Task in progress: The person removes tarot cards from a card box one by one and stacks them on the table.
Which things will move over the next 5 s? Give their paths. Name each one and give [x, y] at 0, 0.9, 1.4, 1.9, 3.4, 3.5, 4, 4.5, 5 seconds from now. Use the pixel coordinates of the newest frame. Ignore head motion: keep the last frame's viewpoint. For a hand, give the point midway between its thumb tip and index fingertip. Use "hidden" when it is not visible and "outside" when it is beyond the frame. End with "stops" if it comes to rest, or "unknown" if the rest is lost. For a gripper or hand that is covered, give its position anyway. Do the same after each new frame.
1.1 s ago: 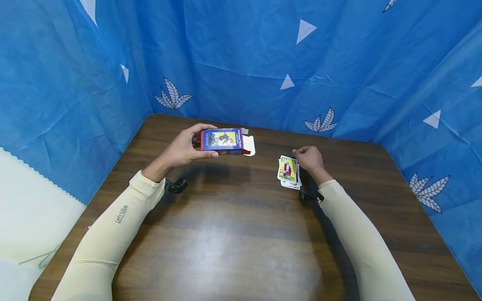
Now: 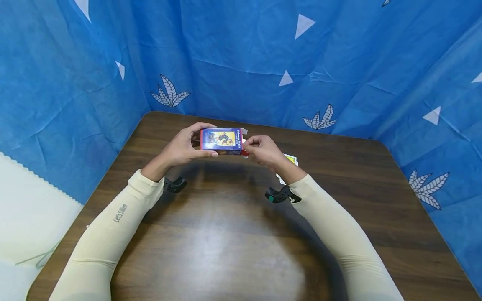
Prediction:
white tarot card with red and yellow figure: hidden [251, 139] [270, 136] [288, 157] [286, 171] stops
right hand: [243, 147] [263, 144] [288, 133] [297, 143] [261, 139] [251, 142] [244, 150] [248, 151] [264, 146]

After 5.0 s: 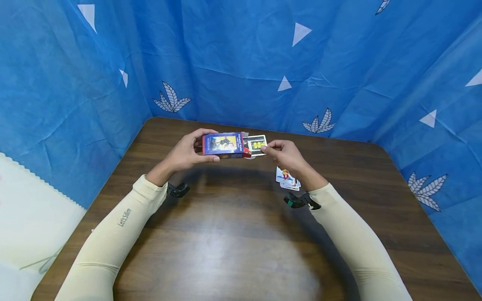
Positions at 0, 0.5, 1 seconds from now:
blue and red tarot card box: [223, 145] [223, 146] [228, 155]
black and yellow illustrated tarot card: [253, 145] [285, 150] [286, 169]
right hand: [263, 150] [293, 139] [294, 157]

